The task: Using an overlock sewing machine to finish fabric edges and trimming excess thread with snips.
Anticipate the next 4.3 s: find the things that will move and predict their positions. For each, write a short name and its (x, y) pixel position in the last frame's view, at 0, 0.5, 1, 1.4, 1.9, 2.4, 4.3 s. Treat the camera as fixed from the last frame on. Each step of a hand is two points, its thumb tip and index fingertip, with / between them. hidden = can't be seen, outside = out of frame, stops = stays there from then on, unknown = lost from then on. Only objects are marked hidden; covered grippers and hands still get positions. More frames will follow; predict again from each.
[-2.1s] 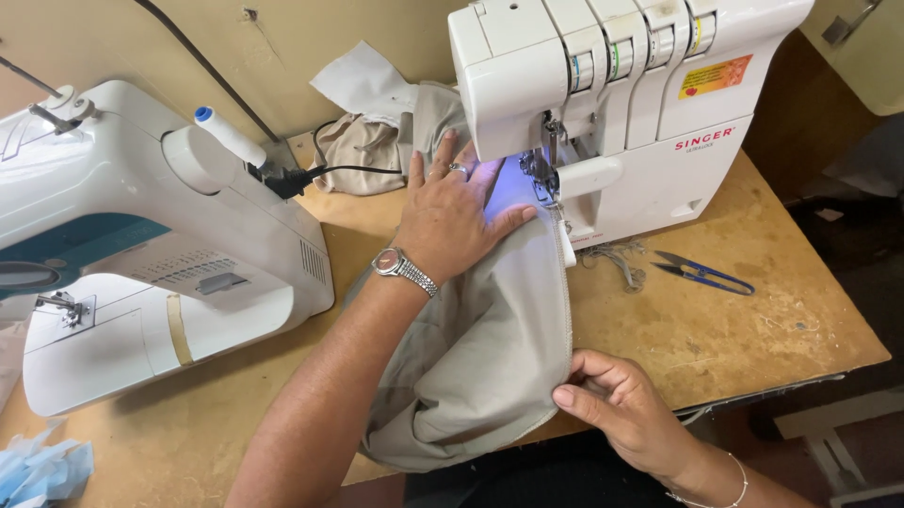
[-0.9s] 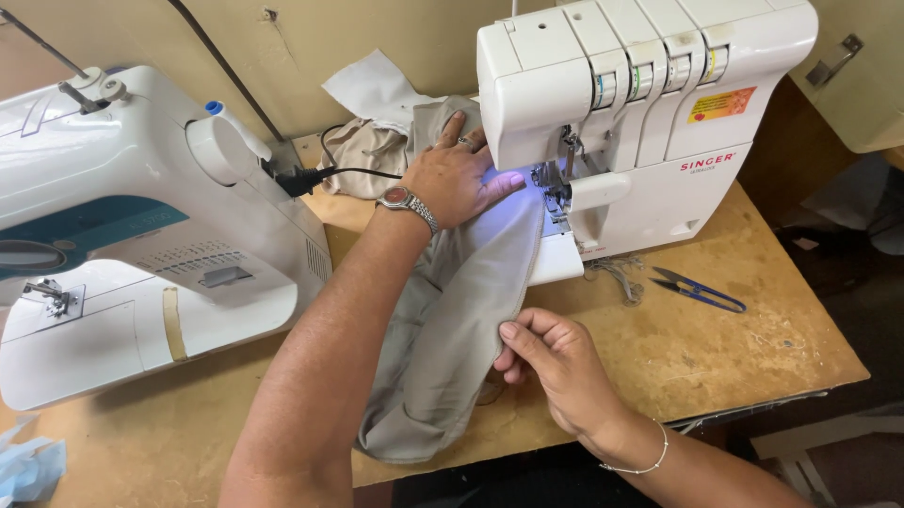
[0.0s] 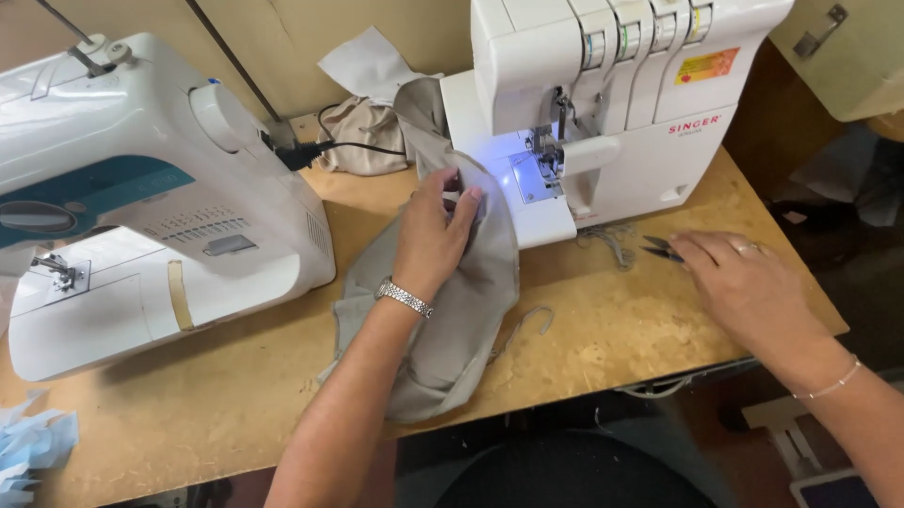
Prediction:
grey fabric garment: (459, 296) (411, 292) (390, 296) (433, 281) (433, 281) (433, 281) (504, 345)
blue thread snips: (670, 251) (650, 252) (532, 205) (617, 271) (601, 252) (618, 271) (678, 274)
clump of grey fabric trimmings: (613, 243) (613, 243) (613, 243) (613, 243) (585, 235) (588, 286) hidden
thin grey fabric strip: (531, 315) (531, 315) (531, 315) (531, 315) (556, 321) (575, 314) hidden
left hand: (474, 190)/(456, 170) (498, 199)/(484, 198) (484, 206)/(471, 210) (468, 365)/(463, 360) (548, 353)/(541, 325) (544, 315)/(547, 317) (515, 482)/(501, 460)
right hand: (695, 265)/(678, 241) (653, 251)/(649, 217) (561, 201)/(565, 199) (627, 257)/(619, 242) (594, 221)/(588, 212) (593, 277)/(599, 255) (697, 273)/(696, 248)

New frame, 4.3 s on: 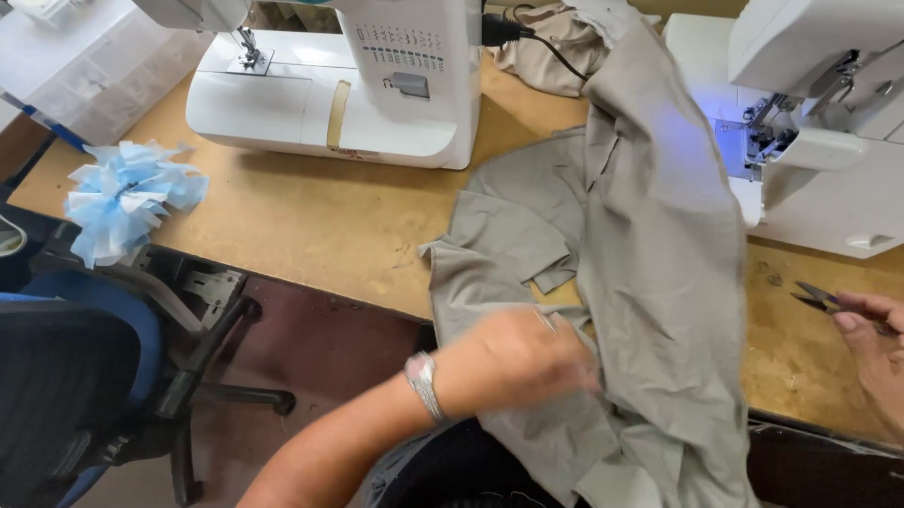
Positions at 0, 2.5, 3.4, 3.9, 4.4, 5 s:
grey fabric garment: (643, 268) (596, 213) stops
blue thread snips: (826, 302) hidden hidden hidden (799, 323) (799, 323)
beige fabric garment: hidden hidden (446, 470) (433, 405) (411, 375) (485, 330)

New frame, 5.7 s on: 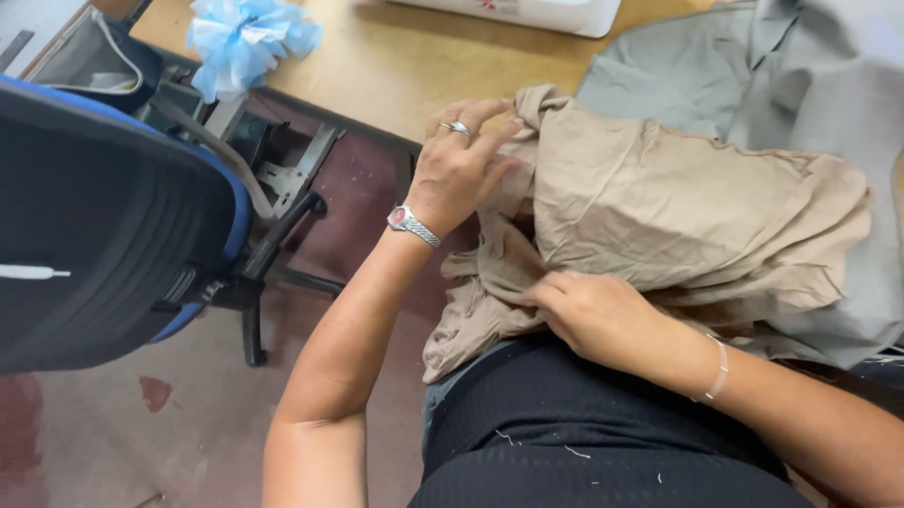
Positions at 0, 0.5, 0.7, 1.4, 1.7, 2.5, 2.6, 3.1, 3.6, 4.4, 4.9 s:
grey fabric garment: (777, 92) (777, 92) (777, 92) (777, 92) (777, 92) (777, 92) (777, 92) (777, 92) (777, 92) (761, 134) (703, 142)
beige fabric garment: (636, 219) (640, 218) (643, 215) (649, 242) (695, 259) (698, 298) (698, 288) (670, 310) (687, 314) (600, 374) (600, 374)
left hand: (521, 152)/(519, 124) (499, 171)/(500, 168) (500, 174)/(501, 173) (471, 129)/(483, 123) (572, 168)/(589, 160) (536, 191)/(539, 202) (559, 211)/(563, 220) (599, 277)/(598, 239) (608, 356)/(624, 358) (541, 162)/(520, 157) (392, 134)/(402, 144)
right hand: (543, 314)/(532, 300) (529, 301)/(529, 291) (526, 307)/(526, 287) (586, 342)/(574, 347) (565, 315)/(590, 235) (853, 419)/(796, 392) (731, 449)/(688, 430) (646, 489)/(636, 482) (688, 457)/(661, 443) (654, 219)/(665, 213) (640, 271)/(637, 263)

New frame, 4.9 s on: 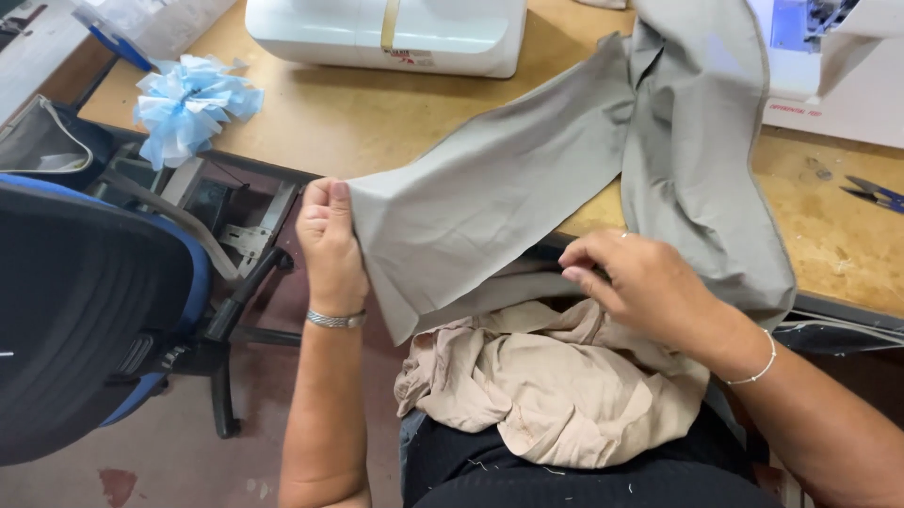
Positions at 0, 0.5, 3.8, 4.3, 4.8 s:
grey fabric garment: (593, 162) (533, 167) (572, 189) (598, 206) (622, 197)
left hand: (329, 185)/(341, 192) (199, 208)/(201, 194) (320, 105)/(310, 82) (415, 119)/(395, 132) (407, 117)/(395, 126)
right hand: (565, 279)/(562, 272) (592, 225)/(592, 207) unknown

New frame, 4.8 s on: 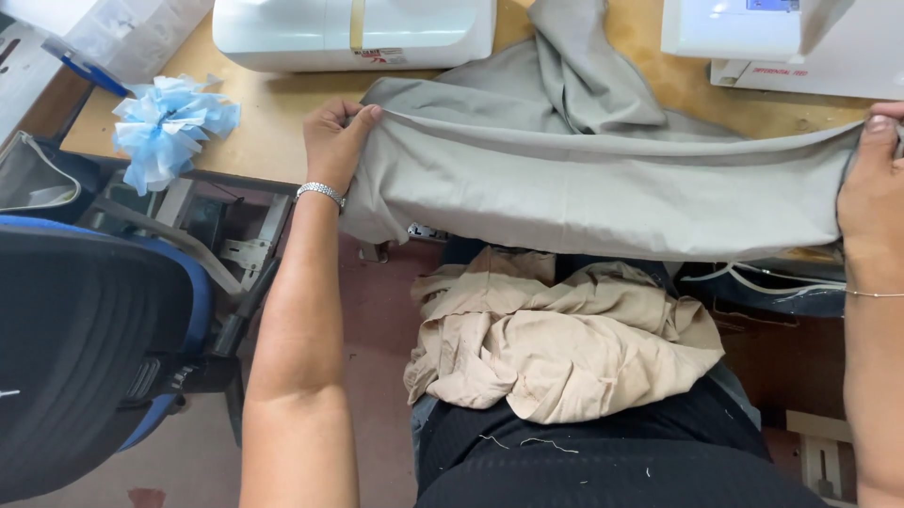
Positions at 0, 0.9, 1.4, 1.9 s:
grey fabric garment: (600, 169) (598, 173) (571, 173) (594, 171)
left hand: (379, 109)/(368, 120) (376, 106)/(367, 116) (363, 116)/(364, 122) (361, 122)/(364, 111)

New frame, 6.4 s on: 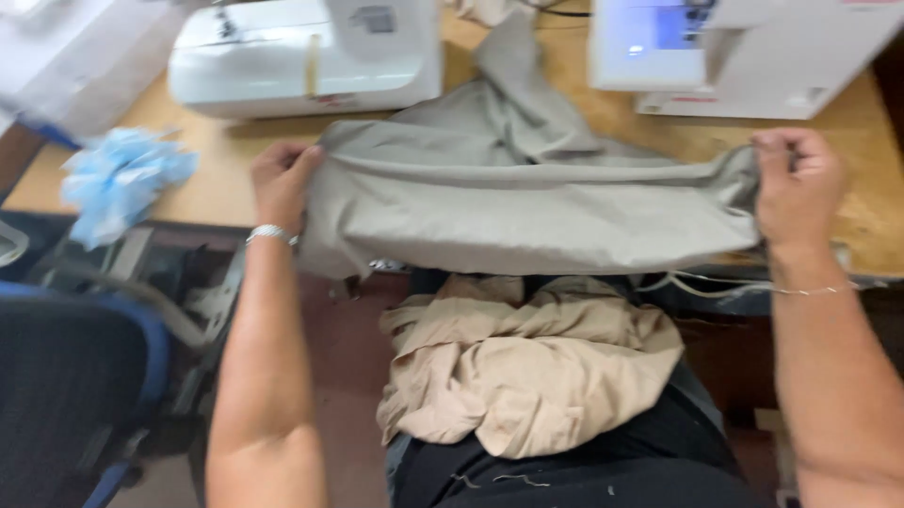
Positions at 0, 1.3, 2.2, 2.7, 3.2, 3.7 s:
grey fabric garment: (523, 198) (525, 201) (530, 195) (542, 228) (565, 154) (471, 201)
left hand: (322, 152)/(317, 155) (325, 152)/(316, 157) (318, 154)/(316, 156) (506, 209)/(495, 213) (419, 158)/(419, 120) (266, 152)/(275, 156)

